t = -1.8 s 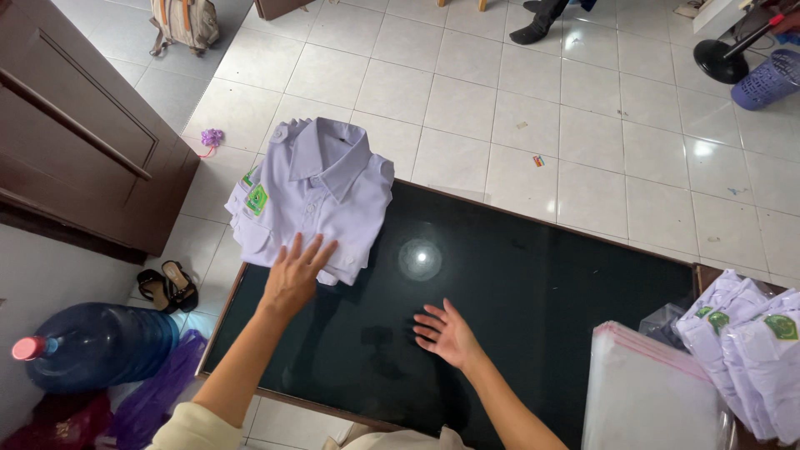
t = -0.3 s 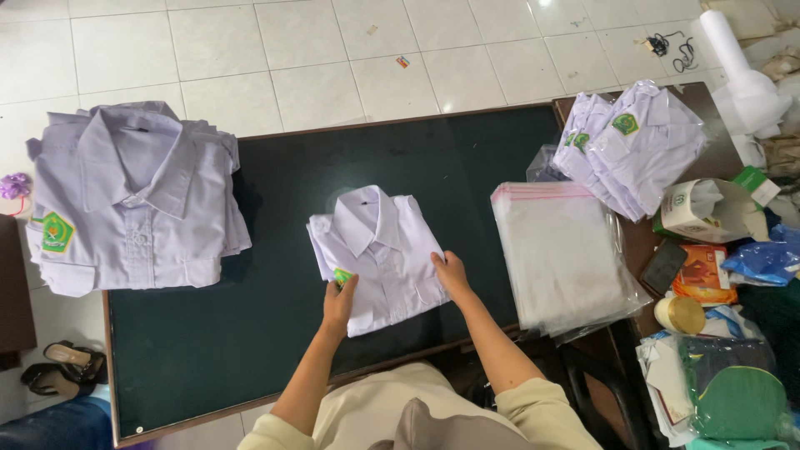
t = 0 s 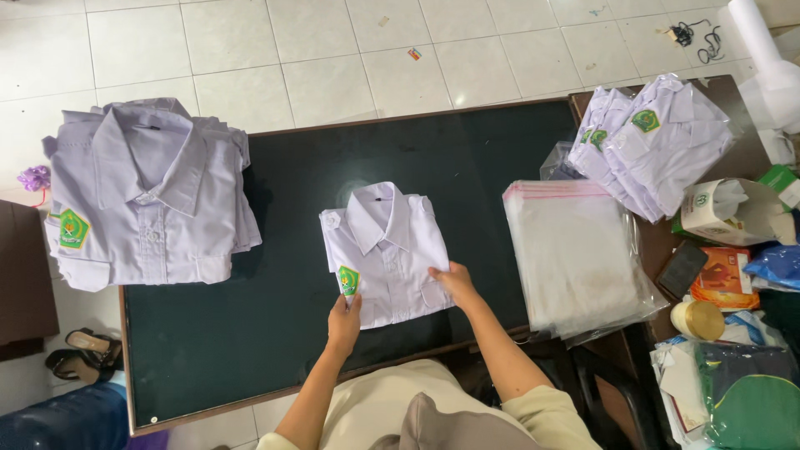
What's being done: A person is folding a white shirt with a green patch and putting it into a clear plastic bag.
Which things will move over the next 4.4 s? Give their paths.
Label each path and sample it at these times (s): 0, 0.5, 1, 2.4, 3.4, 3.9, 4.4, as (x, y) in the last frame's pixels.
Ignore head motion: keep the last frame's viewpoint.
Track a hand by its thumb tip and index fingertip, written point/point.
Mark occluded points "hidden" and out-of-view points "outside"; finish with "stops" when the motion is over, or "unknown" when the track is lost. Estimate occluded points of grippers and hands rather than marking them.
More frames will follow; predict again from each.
folded white shirt with green patch: (385, 259) (386, 269) (383, 275) (388, 284) (377, 281) (395, 247) (400, 237)
left hand: (362, 306)/(356, 308) (344, 325)/(349, 326) (388, 363)/(412, 338) (333, 278)/(334, 265) (376, 364)/(356, 320) (402, 327)/(417, 296) (394, 325)/(412, 292)
right hand: (428, 277)/(435, 275) (432, 297)/(434, 293) (427, 286)/(444, 272) (415, 226)/(419, 222) (395, 309)/(405, 272) unknown

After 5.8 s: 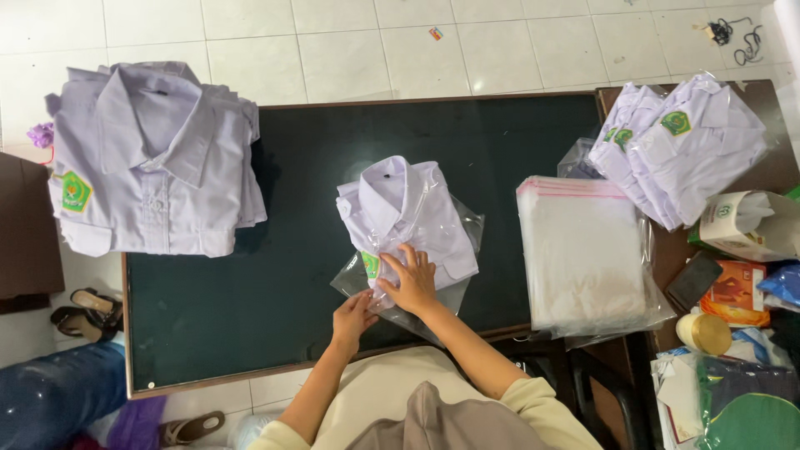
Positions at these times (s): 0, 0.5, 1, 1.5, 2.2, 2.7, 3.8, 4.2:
clear plastic bag: (410, 265) (413, 268) (411, 272) (413, 265) (296, 305) (305, 286) stops
left hand: (371, 301)/(370, 294) (362, 294)/(353, 300) (352, 305)/(354, 296) (346, 303)/(344, 301) (324, 318)/(333, 286) (348, 310)/(342, 283) (349, 300)/(330, 274) (346, 296)/(326, 271)
right hand: (382, 289)/(383, 263) (380, 297)/(384, 265) (381, 301)/(384, 270) (347, 299)/(352, 292) (355, 288)/(354, 287) (393, 298)/(397, 296) (392, 304)/(393, 305) (363, 336)/(363, 325)

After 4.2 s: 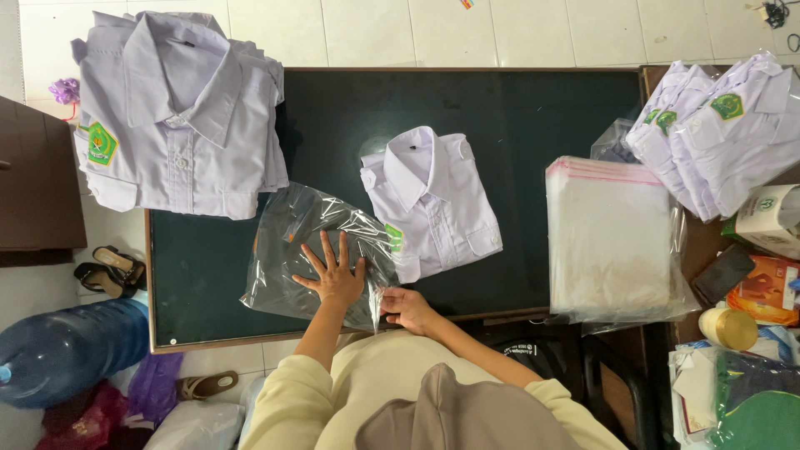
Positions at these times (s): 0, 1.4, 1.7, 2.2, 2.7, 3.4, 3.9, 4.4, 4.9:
folded white shirt with green patch: (430, 205) (430, 205) (430, 205) (430, 205) (430, 205) (425, 204) (465, 242) (488, 254) (483, 259)
clear plastic bag: (318, 260) (306, 273) (299, 274) (294, 274) (292, 272) (297, 272) (313, 260) (326, 256) (326, 256)
left hand: (363, 269)/(343, 242) (345, 292)/(330, 262) (342, 297)/(325, 267) (339, 297)/(322, 267) (340, 296)/(322, 266) (356, 287)/(346, 256) (367, 269)/(359, 243) (468, 248)/(424, 253) (470, 263)/(458, 259)
right hand: (378, 310)/(378, 299) (396, 290)/(397, 291) (397, 270)/(383, 278) (378, 262)/(379, 272) (373, 265)/(375, 267) (431, 226)/(451, 210) (491, 262)/(507, 256) (505, 243)/(544, 251) (488, 263)/(515, 247)

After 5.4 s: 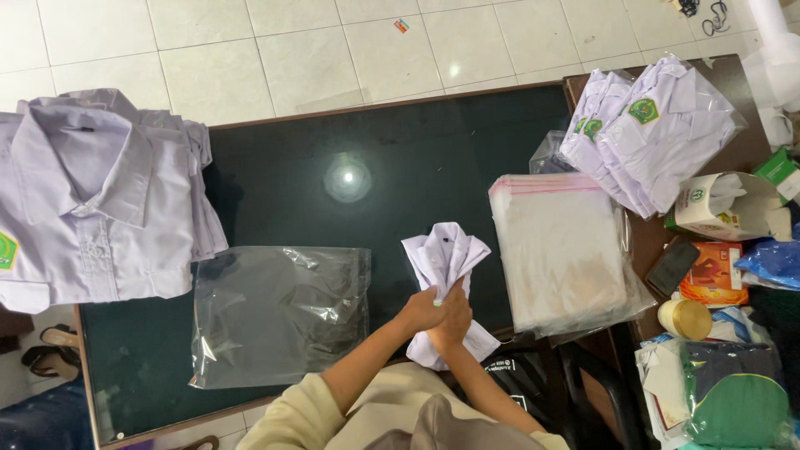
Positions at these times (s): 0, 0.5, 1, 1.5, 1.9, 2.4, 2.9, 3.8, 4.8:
folded white shirt with green patch: (446, 294) (457, 288) (380, 266) (383, 248) (437, 313) (420, 332) (403, 321) (412, 279) (466, 280)
clear plastic bag: (280, 315) (279, 314) (277, 313) (276, 320) (291, 327) (301, 333) (294, 344) (409, 288) (479, 275)
left hand: (437, 309)/(426, 297) (375, 346)/(361, 334) (367, 338)/(363, 340) (357, 337)/(356, 334) (339, 326)/(343, 329) (357, 339)/(359, 342) (381, 344)/(381, 343) (463, 403)/(454, 385) (430, 402)/(406, 310)
right hand: (430, 309)/(464, 280) (442, 304)/(472, 278) (391, 283)/(369, 254) (386, 268)/(381, 241) (440, 341)/(429, 313) (422, 364)/(412, 340) (411, 351)/(395, 323) (425, 311)/(427, 297) (469, 307)/(425, 294)

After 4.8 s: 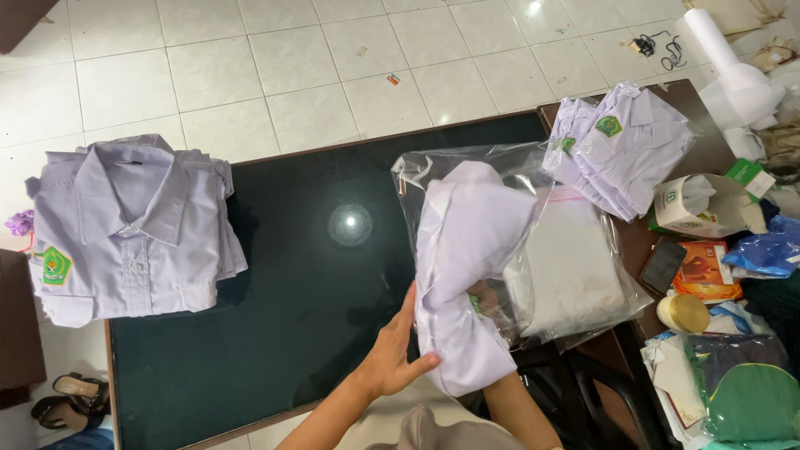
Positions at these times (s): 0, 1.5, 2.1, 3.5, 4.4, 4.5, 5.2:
folded white shirt with green patch: (468, 273) (422, 270) (417, 272) (414, 256) (408, 240) (409, 241) (366, 257)
clear plastic bag: (475, 250) (425, 266) (417, 269) (414, 254) (408, 238) (409, 239) (362, 255)
left hand: (442, 362)/(414, 290) (385, 316)/(390, 326) (374, 329)/(372, 330) (384, 326)/(369, 307) (387, 306)/(378, 297) (388, 300)/(384, 295) (430, 319)/(425, 282)
right hand: (471, 290)/(431, 283) (424, 279)/(445, 255) (381, 278)/(383, 253) (399, 309)/(405, 276) (416, 309)/(433, 268) (414, 311)/(431, 268) (397, 334)/(402, 309)

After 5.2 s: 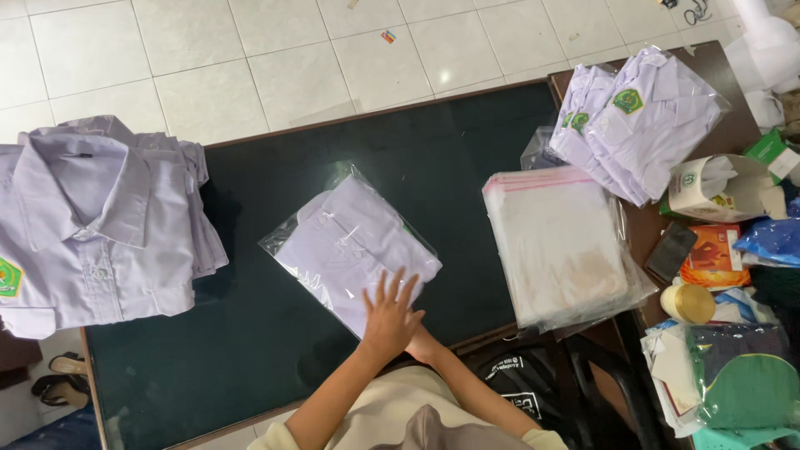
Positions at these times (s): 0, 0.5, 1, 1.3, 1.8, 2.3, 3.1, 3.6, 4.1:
folded white shirt with green patch: (356, 254) (350, 249) (347, 248) (348, 247) (335, 249) (331, 249) (335, 252) (334, 251) (343, 249)
clear plastic bag: (352, 251) (348, 246) (345, 245) (344, 243) (332, 247) (330, 250) (332, 249) (333, 248) (342, 247)
left hand: (425, 323)/(419, 284) (380, 329)/(393, 290) (370, 327)/(384, 294) (372, 328)/(382, 289) (390, 288)/(400, 256) (389, 284)/(393, 254) (406, 286)/(408, 268) (398, 290)/(391, 273) (396, 289)/(404, 275)
right hand: (390, 333)/(396, 305) (419, 289)/(431, 282) (422, 282)/(432, 266) (427, 267)/(427, 270) (400, 283)/(405, 272) (391, 277)/(403, 262) (411, 270)/(412, 266) (425, 268)/(419, 267) (430, 285)/(424, 274)

